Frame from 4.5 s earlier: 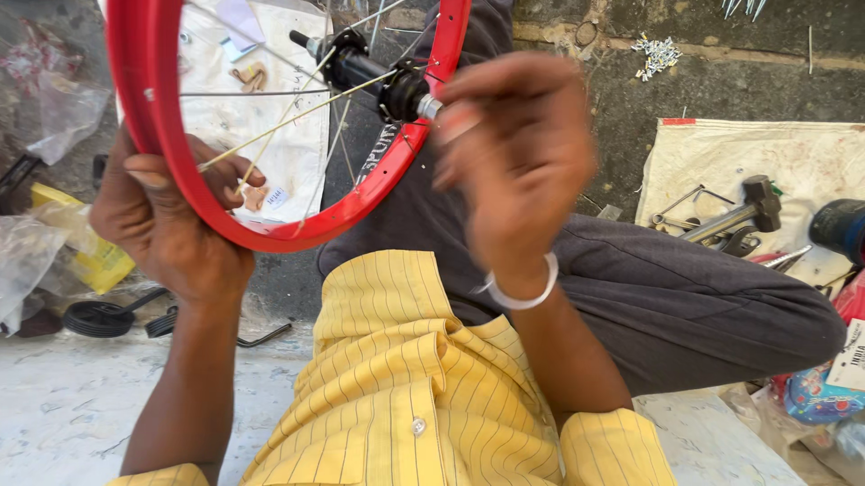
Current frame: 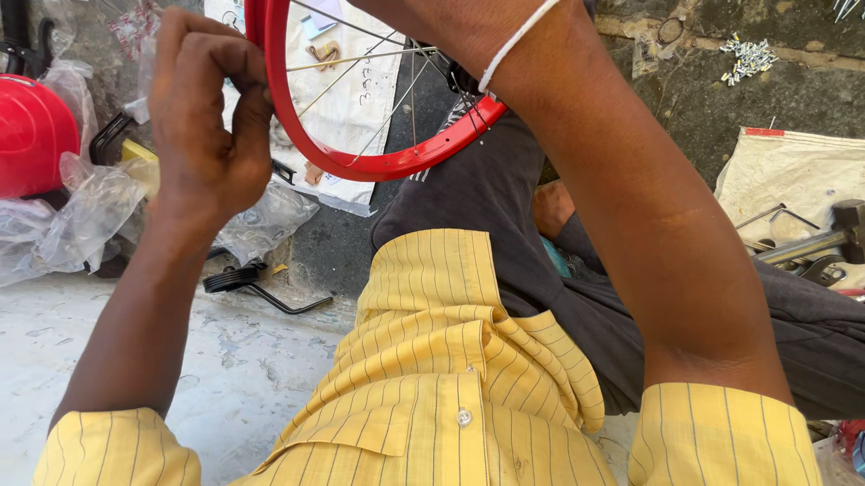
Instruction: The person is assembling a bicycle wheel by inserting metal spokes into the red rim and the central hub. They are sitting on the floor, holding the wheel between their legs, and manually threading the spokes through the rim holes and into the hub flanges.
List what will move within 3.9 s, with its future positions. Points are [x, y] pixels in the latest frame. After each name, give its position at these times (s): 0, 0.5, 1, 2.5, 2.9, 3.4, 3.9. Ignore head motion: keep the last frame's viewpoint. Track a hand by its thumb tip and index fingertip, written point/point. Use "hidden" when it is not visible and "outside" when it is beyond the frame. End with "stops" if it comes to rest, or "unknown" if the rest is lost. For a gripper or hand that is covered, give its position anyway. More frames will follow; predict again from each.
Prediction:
red spoked bicycle wheel: [378, 61] [380, 61] [332, 74] [426, 45] [429, 65] [518, 97] [541, 97]
left hand: [253, 90]/[252, 74] [248, 90]/[240, 77] [251, 103]/[237, 58] [282, 99]/[252, 56] [456, 175]/[428, 61] [559, 172]/[555, 81] [574, 201]/[584, 104]

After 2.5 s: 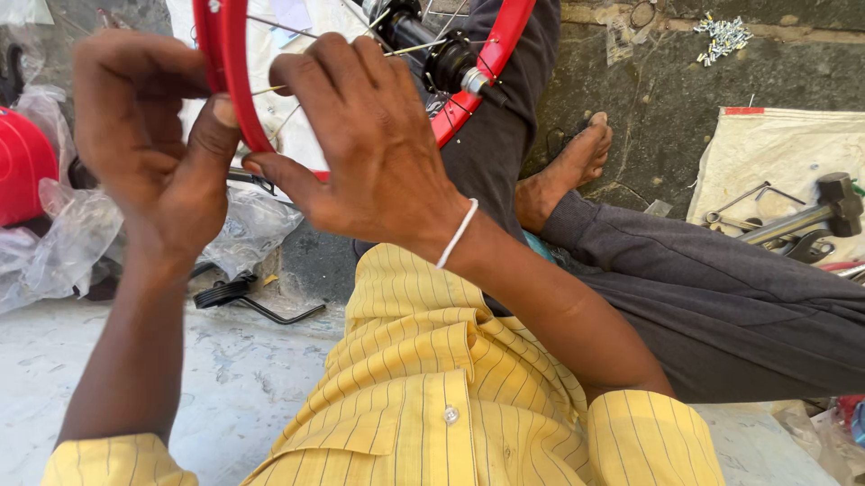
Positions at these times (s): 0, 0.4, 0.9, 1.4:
red spoked bicycle wheel: [378, 47] [375, 69] [464, 96] [488, 94]
left hand: [237, 111]/[203, 69] [413, 178]/[374, 64] [519, 168]/[501, 77] [537, 195]/[532, 99]
right hand: [250, 169]/[280, 78] [403, 168]/[400, 110] [479, 152]/[483, 118] [524, 172]/[516, 138]

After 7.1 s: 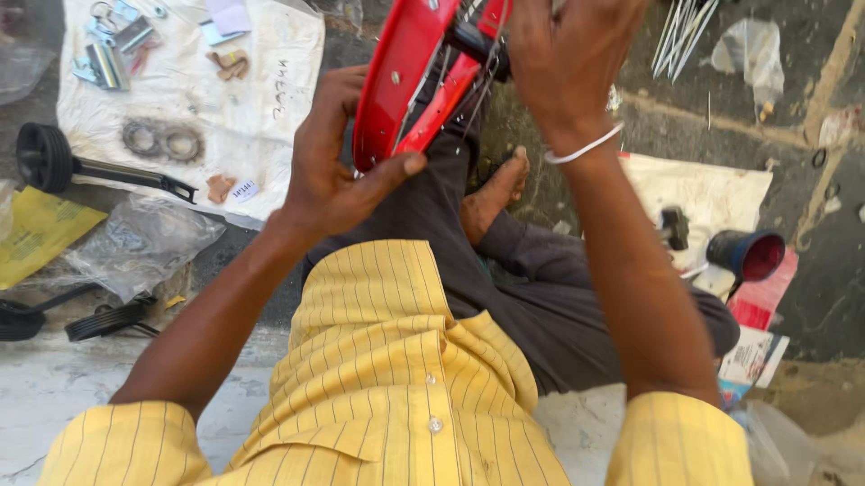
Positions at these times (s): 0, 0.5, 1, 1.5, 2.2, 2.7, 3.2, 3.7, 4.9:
red spoked bicycle wheel: [432, 61] [461, 54] [509, 66] [491, 46] [461, 52] [477, 56] [457, 51] [498, 66] outside
left hand: [410, 137]/[386, 96] [505, 105]/[477, 8] [528, 136]/[515, 17] [565, 110]/outside [522, 112]/[503, 20] [534, 119]/[512, 20] [510, 99]/[490, 5] [520, 122]/[515, 0] [506, 157]/[517, 64]
right hand: outside/[564, 5] [490, 150]/[475, 127] [517, 133]/[547, 61] [504, 115]/[506, 87] [484, 135]/[493, 109] [505, 90]/[512, 98] [481, 85]/[492, 96] [526, 65]/[530, 37] [580, 121]/[585, 110]

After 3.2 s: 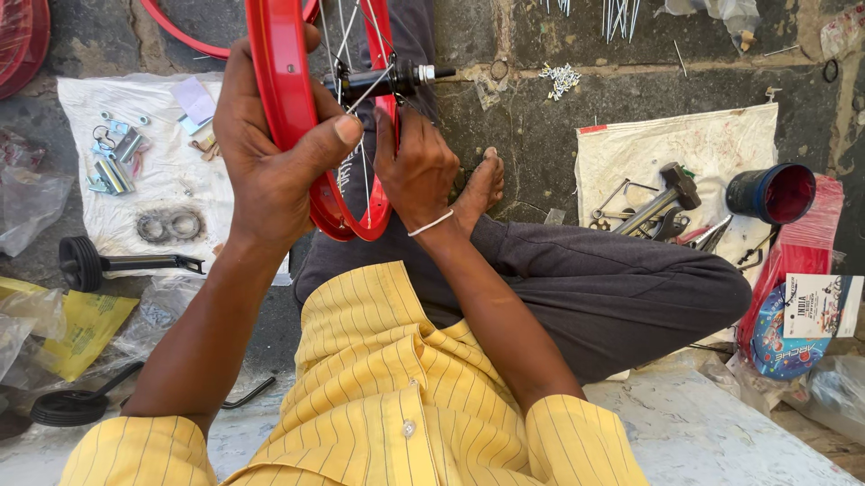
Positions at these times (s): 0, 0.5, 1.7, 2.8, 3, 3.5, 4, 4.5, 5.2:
red spoked bicycle wheel: [328, 94] [345, 99] [328, 31] [335, 72] [327, 76] [316, 51] [334, 99] [347, 105] [356, 101]
left hand: [353, 125]/[309, 53] [363, 143]/[330, 41] [362, 177]/[334, 95] [401, 212]/[383, 117] [407, 217]/[383, 118] [349, 194]/[319, 88] [247, 95]/[259, 71] [241, 94]/[248, 124] [225, 80]/[245, 117]
right hand: [384, 114]/[401, 120] [383, 88]/[378, 64] [537, 112]/[539, 100] [386, 132]/[381, 125] [376, 140]/[373, 133] [375, 128]/[365, 110] [350, 143]/[324, 119] [348, 162]/[335, 156] [352, 158]/[319, 119]

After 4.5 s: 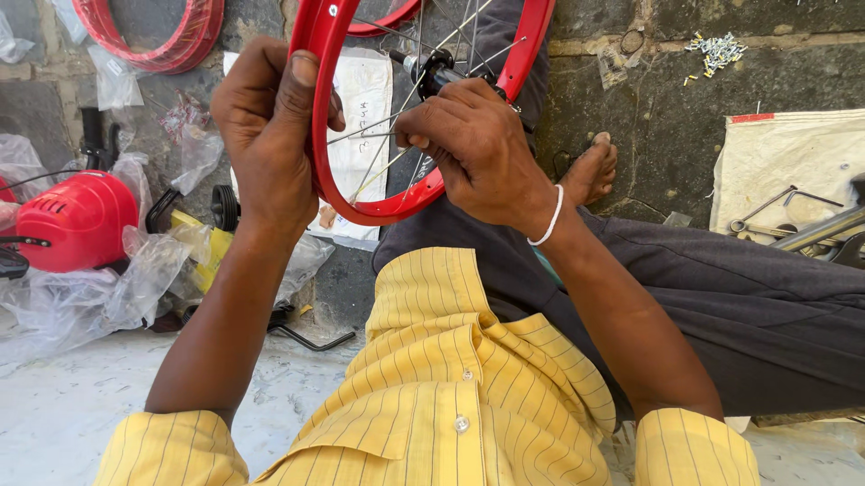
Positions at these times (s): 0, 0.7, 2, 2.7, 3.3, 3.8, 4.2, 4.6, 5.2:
left hand: [304, 63]/[318, 95] [290, 48]/[316, 87] [279, 46]/[308, 94] [259, 55]/[304, 45] [319, 111]/[365, 27] [297, 76]/[309, 101] [270, 64]/[311, 97] [285, 71]/[302, 62] [316, 93]/[337, 66]
right hand: [422, 139]/[406, 132] [428, 134]/[393, 90] [424, 139]/[393, 90] [423, 138]/[390, 100] [427, 148]/[398, 109] [415, 143]/[382, 109] [420, 136]/[382, 102] [415, 133]/[379, 95] [363, 113]/[360, 130]

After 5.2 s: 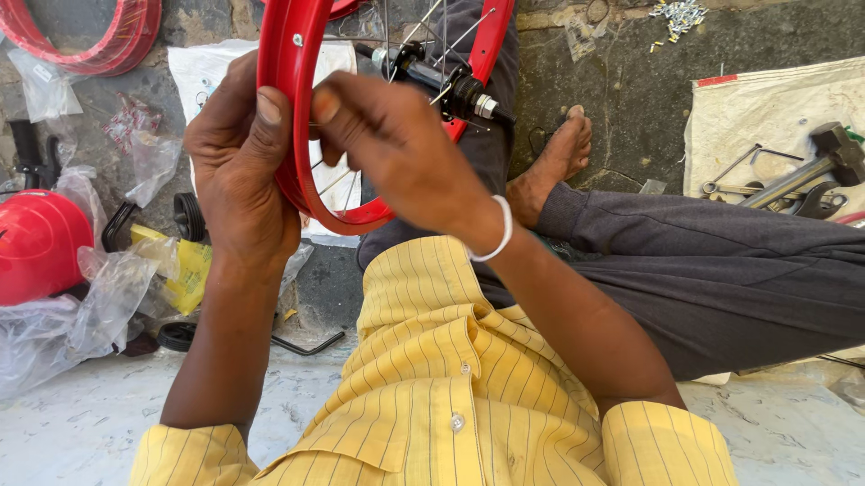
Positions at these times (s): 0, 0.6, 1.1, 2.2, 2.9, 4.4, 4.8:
red spoked bicycle wheel: [385, 74] [390, 79] [395, 91] [377, 89] [378, 79] [377, 81] [377, 91]
left hand: [266, 103]/[287, 69] [308, 124]/[319, 72] [337, 139]/[333, 107] [325, 154]/[340, 85] [286, 118]/[283, 27] [285, 114]/[289, 29] [273, 93]/[317, 22]
right hand: [321, 117]/[320, 134] [370, 128]/[376, 135] [393, 148]/[389, 130] [395, 144]/[391, 125] [349, 130]/[361, 143] [358, 147]/[361, 122] [378, 132]/[382, 99]

